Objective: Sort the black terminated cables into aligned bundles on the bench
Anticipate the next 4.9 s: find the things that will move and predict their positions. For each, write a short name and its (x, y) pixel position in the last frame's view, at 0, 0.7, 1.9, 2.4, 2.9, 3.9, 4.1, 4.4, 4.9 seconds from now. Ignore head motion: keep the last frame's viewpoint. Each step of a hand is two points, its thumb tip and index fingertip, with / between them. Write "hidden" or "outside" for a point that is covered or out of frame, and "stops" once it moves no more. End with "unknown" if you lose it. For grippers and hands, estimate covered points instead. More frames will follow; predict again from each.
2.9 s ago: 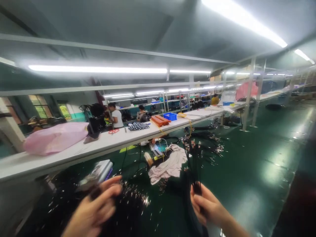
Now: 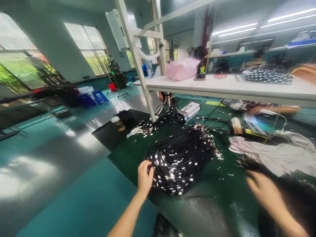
bundle of black terminated cables: hidden (159, 155) (160, 155) (161, 158) (167, 161) (168, 162) (168, 161) (165, 156) (152, 147)
left hand: (151, 168)/(152, 164) (143, 161)/(147, 156) (167, 134)/(172, 144) (173, 143)/(176, 149) (172, 154)/(176, 162) (173, 158)/(180, 165) (172, 159)/(178, 172) (170, 147)/(179, 158) (162, 141)/(166, 149)

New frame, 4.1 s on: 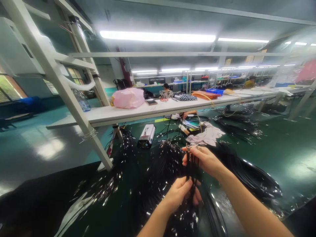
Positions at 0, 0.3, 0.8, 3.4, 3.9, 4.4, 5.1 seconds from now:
bundle of black terminated cables: (193, 181) (186, 180) (170, 182) hidden outside (216, 222) (250, 192)
left hand: (192, 177)/(200, 184) (182, 168)/(192, 172) (171, 169)/(177, 174) unknown
right hand: (191, 147)/(184, 150) (182, 149)/(178, 154) (157, 151)/(150, 151) (226, 236)/outside (204, 180)/(205, 184) (229, 144)/(234, 145) (250, 160)/(249, 160)

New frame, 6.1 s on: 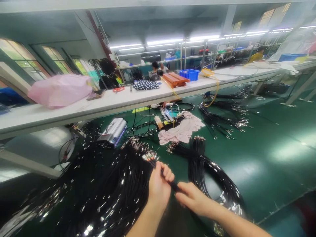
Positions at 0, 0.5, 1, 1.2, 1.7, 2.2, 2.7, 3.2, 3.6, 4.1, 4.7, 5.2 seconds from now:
bundle of black terminated cables: (190, 205) (201, 183) (195, 171) (193, 170) (199, 171) (202, 171) (200, 165) hidden hidden hidden hidden hidden
bundle of black terminated cables: hidden hidden hidden hidden hidden hidden hidden hidden hidden (85, 219) (63, 206) outside
left hand: (161, 159)/(164, 164) (178, 164)/(179, 167) (177, 166)/(178, 169) (175, 167)/(175, 170) (202, 157)/(200, 150) (208, 156)/(207, 145) (196, 156)/(191, 146) (166, 184)/(167, 176) outside/(130, 235) outside outside/(76, 220) (73, 187)/(88, 192)
right hand: (178, 192)/(184, 197) (203, 141)/(204, 142) (180, 152)/(179, 151) (183, 149)/(181, 150) (203, 145)/(205, 145) (220, 139)/(220, 132) (197, 132)/(197, 135) (176, 145)/(174, 145) (129, 195)/(127, 197) (79, 232)/(82, 221) (58, 209)/(69, 209) unknown

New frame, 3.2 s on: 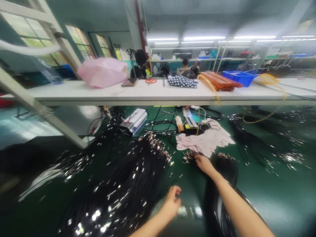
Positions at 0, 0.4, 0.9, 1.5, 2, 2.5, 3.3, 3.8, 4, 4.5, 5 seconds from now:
bundle of black terminated cables: hidden hidden (94, 206) (80, 192) (79, 233) outside outside outside outside outside outside
left hand: (178, 202)/(181, 193) outside outside (75, 224)/(87, 206) (92, 171)/(103, 181) (84, 194)/(95, 194) outside outside outside outside outside
right hand: (198, 159)/(194, 157) (139, 201)/(136, 201) (87, 217)/(92, 206) (75, 194)/(84, 198) unknown

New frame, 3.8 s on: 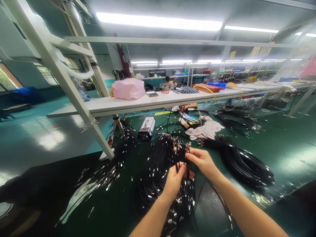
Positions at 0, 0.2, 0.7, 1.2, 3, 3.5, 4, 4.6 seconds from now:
bundle of black terminated cables: (187, 181) (187, 180) (188, 182) (185, 178) (164, 169) (189, 168) (173, 141) (148, 162)
left hand: (185, 164)/(189, 168) (188, 167)/(196, 174) (193, 165)/(197, 173) (191, 158)/(191, 167) (171, 148)/(172, 150) (193, 148)/(195, 154) (178, 110)/(178, 111) (170, 130)/(171, 133)
right hand: (186, 154)/(188, 160) (185, 156)/(182, 155) (182, 144)/(176, 147) (177, 146)/(172, 150) unknown

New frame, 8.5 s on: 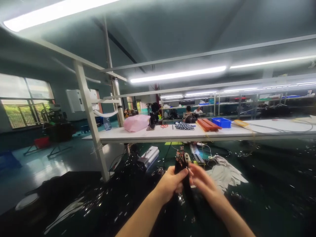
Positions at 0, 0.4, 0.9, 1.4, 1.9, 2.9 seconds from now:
bundle of black terminated cables: (187, 188) (192, 190) (189, 193) (181, 200) (184, 210) outside
left hand: (188, 168)/(192, 175) (195, 170)/(197, 177) (197, 170)/(193, 175) (189, 170)/(187, 173) (192, 177)/(191, 179) (174, 187)/(174, 190)
right hand: (195, 176)/(188, 164) (190, 153)/(181, 149) (187, 162)/(180, 155) (198, 193)/(202, 191) (195, 197)/(201, 201) (240, 216)/(236, 216)

